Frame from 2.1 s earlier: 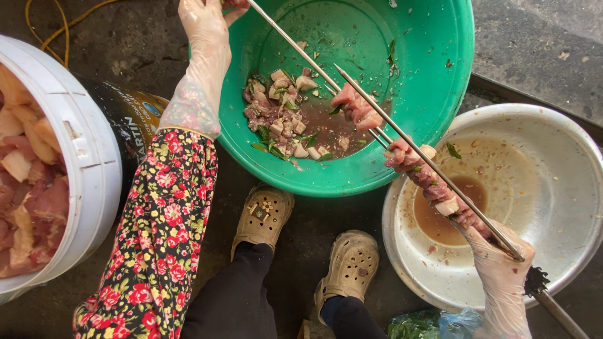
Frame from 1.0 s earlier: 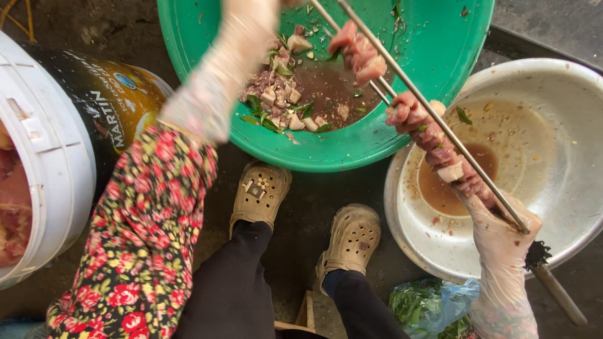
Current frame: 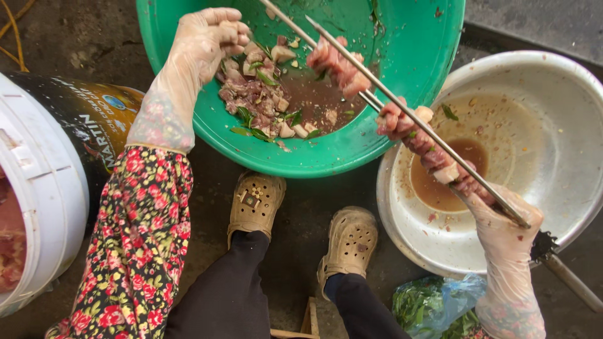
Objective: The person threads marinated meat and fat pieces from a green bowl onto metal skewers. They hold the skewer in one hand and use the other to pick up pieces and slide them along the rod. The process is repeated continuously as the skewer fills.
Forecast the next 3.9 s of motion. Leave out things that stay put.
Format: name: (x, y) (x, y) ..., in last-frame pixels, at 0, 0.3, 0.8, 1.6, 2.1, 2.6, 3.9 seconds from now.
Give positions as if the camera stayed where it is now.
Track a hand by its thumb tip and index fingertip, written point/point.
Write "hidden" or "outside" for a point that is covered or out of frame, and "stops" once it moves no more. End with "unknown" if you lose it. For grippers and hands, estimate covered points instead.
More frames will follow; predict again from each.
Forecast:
three-pronged metal skewer with meat: (426, 146) (422, 147) (420, 149) (408, 123) (406, 117) (404, 113) (427, 121)
small pale pork chunk: (232, 36) outside outside hidden hidden hidden hidden
left hand: (237, 33)/(239, 13) outside outside (331, 59)/(354, 21) (380, 10)/(376, 39) (407, 79)/(406, 80) (265, 78)/(269, 75)
right hand: (465, 191)/(476, 188) (465, 192)/(475, 188) (461, 191)/(470, 186) (441, 175)/(451, 168) (424, 172)/(425, 166) (428, 166)/(436, 164) (448, 170)/(460, 171)

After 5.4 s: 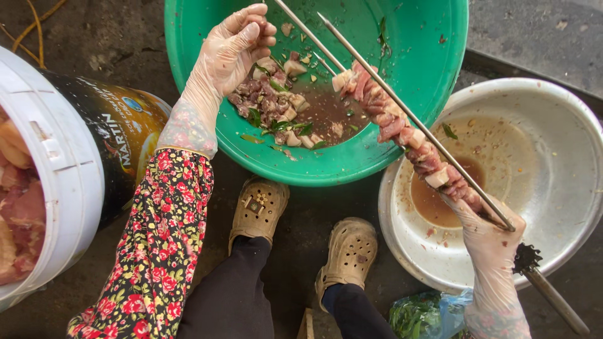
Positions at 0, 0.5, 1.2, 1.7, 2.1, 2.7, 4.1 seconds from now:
three-pronged metal skewer with meat: (422, 155) (420, 158) (417, 166) (431, 146) (432, 150) (420, 166) (407, 164)
left hand: (251, 28)/(259, 12) (218, 2)/outside unknown
right hand: (453, 198)/(464, 195) (454, 201)/(465, 196) (454, 206)/(465, 199) (456, 193)/(465, 190) (456, 198)/(465, 193) (458, 208)/(469, 200) (443, 208)/(452, 199)

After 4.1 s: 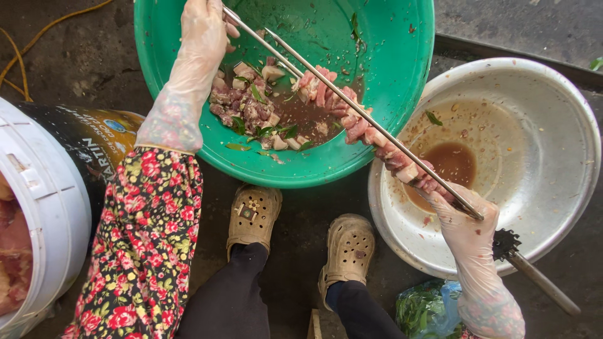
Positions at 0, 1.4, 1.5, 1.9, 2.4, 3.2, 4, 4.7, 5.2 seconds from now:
three-pronged metal skewer with meat: (391, 153) (393, 144) (402, 137) (396, 138) (411, 140) (413, 140) (415, 157) (413, 143) (418, 141)
right hand: (431, 194)/(439, 184) (435, 183)/(444, 181) (436, 181)/(446, 181) (432, 181)/(443, 180) (440, 181)/(447, 180) (445, 182)/(451, 182) (453, 191)/(463, 184) (440, 186)/(452, 182) (446, 182)/(457, 182)

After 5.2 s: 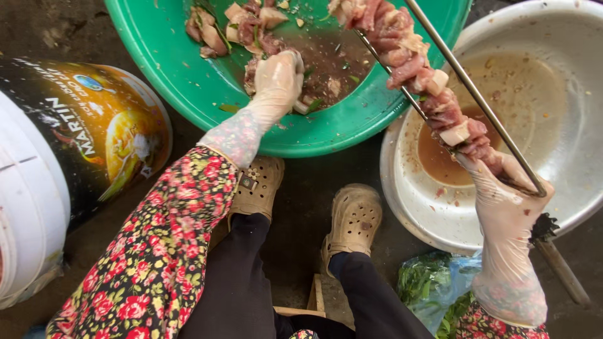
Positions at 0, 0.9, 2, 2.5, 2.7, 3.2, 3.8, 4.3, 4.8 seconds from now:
three-pronged metal skewer with meat: (439, 107) (434, 111) (440, 115) (433, 129) (433, 129) (440, 128) (442, 132) (441, 140) (418, 130)
left hand: (299, 75)/(299, 71) (200, 32)/(194, 30) (296, 1)/outside unknown
right hand: (467, 157)/(479, 157) (461, 162)/(472, 160) (465, 165)/(476, 160) (466, 177)/(478, 171) (467, 178)/(478, 172) (466, 177)/(474, 173) (469, 180)/(479, 172) (472, 186)/(484, 180) (454, 177)/(465, 172)

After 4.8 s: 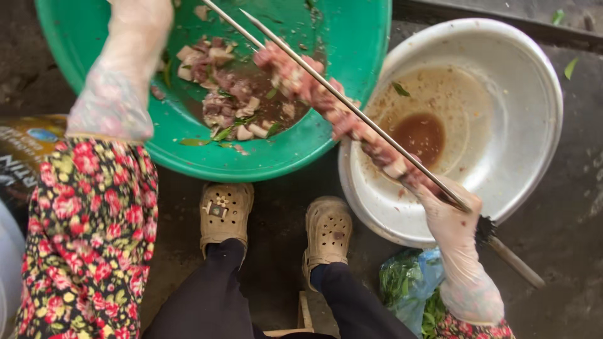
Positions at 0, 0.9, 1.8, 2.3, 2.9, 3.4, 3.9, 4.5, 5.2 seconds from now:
three-pronged metal skewer with meat: (379, 147) (398, 135) (395, 137) (395, 144) (393, 150) (390, 156) (390, 158) (383, 135) (402, 141)
pork piece with fat and green leaf: outside (305, 18) (293, 26) (290, 45) (289, 57) (287, 73) (285, 75) hidden hidden
fatty marinated pork piece: hidden hidden hidden (188, 69) outside outside outside (284, 23) (294, 29)
left hand: (238, 0)/outside (276, 20)/(281, 17) (213, 118)/(194, 104) (191, 63)/(191, 54) outside outside outside (278, 21)/(292, 6) (240, 95)/(242, 88)

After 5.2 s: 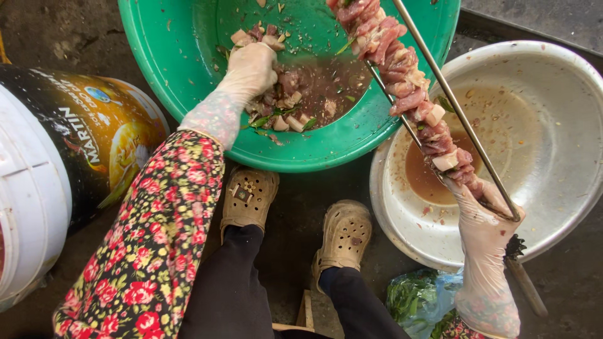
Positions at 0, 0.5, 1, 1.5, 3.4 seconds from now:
three-pronged metal skewer with meat: (435, 137) (435, 147) (429, 154) (427, 141) (436, 137)
fatty marinated pork piece: (337, 3) (342, 9) (325, 40) (326, 12) hidden
left hand: (268, 72)/(272, 66) (241, 1)/outside unknown
right hand: (454, 183)/(464, 178) (459, 187)/(468, 187) (462, 192)/(472, 190) (454, 184)/(463, 183) (454, 185)/(463, 184)

